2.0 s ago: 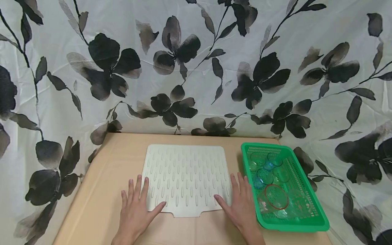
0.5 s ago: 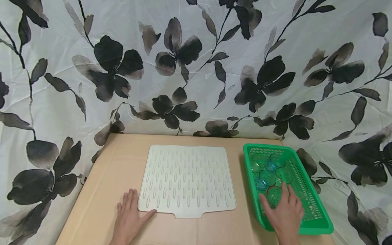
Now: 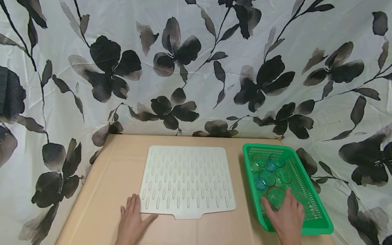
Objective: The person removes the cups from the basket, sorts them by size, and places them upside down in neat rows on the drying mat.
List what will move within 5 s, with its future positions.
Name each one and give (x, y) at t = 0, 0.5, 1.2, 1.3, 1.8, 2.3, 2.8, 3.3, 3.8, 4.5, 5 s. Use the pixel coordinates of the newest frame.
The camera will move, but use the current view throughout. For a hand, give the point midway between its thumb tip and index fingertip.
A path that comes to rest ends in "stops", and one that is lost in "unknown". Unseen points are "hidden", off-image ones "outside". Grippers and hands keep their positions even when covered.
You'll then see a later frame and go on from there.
tall pink translucent cup: (273, 200) (272, 200) (272, 203) (272, 202) (273, 195) (250, 191) (226, 192) (208, 197) (197, 202) (188, 208) (184, 215)
right hand: (277, 196) (277, 199) (280, 200) (281, 197) (281, 189) (253, 187) (228, 187) (209, 194) (197, 198) (188, 206) (187, 215)

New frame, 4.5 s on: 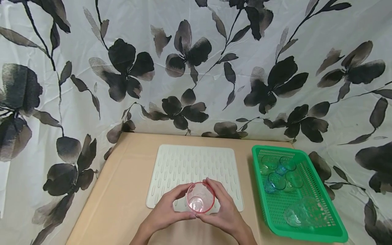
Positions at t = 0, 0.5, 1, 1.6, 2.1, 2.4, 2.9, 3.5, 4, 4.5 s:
tall pink translucent cup: (200, 199) (196, 205) (194, 204) (191, 200) (188, 204) (188, 206) (189, 205) (189, 191) (186, 179) (180, 167)
left hand: (194, 201) (196, 208) (193, 206) (189, 201) (170, 206) (170, 215) (174, 216) (154, 207) (149, 204) (151, 205)
right hand: (198, 199) (198, 208) (195, 207) (187, 211) (203, 207) (205, 204) (190, 197) (187, 184) (182, 170) (176, 159)

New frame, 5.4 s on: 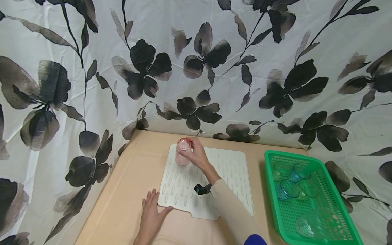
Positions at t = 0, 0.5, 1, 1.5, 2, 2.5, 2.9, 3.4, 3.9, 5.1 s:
right hand: (181, 145) (181, 143) (183, 142) (192, 140) (210, 143) (231, 149) (257, 160) (286, 177) (321, 198) (333, 232)

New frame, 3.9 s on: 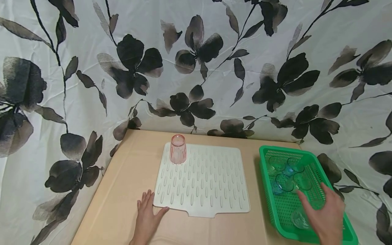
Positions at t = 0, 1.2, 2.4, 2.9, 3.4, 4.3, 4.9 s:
tall clear glass: (304, 217) (314, 215) (310, 201) (293, 189) (266, 187) (231, 194) (217, 194)
left hand: (159, 202) (159, 202) (158, 202) (158, 202) (158, 202) (157, 201) (181, 194)
right hand: (314, 188) (326, 220) (317, 201) (295, 190) (267, 187) (227, 190) (214, 192)

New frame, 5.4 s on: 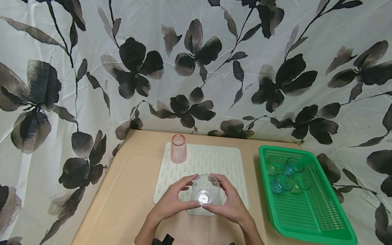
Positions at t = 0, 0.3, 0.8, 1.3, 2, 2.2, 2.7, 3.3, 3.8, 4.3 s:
tall clear glass: (205, 191) (205, 191) (203, 192) (203, 192) (202, 192) (199, 191) (206, 191) (215, 190) (215, 183) (212, 174)
left hand: (198, 190) (203, 191) (203, 194) (203, 193) (201, 193) (195, 191) (187, 197) (190, 201) (173, 198) (162, 200)
right hand: (204, 191) (203, 192) (203, 193) (202, 196) (198, 202) (203, 201) (219, 191) (213, 184) (214, 176) (210, 166)

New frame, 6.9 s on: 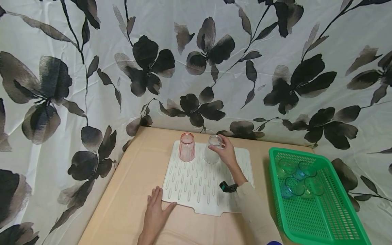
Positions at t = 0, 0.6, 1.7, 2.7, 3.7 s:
right hand: (213, 140) (215, 142) (241, 149) (281, 167) (287, 185)

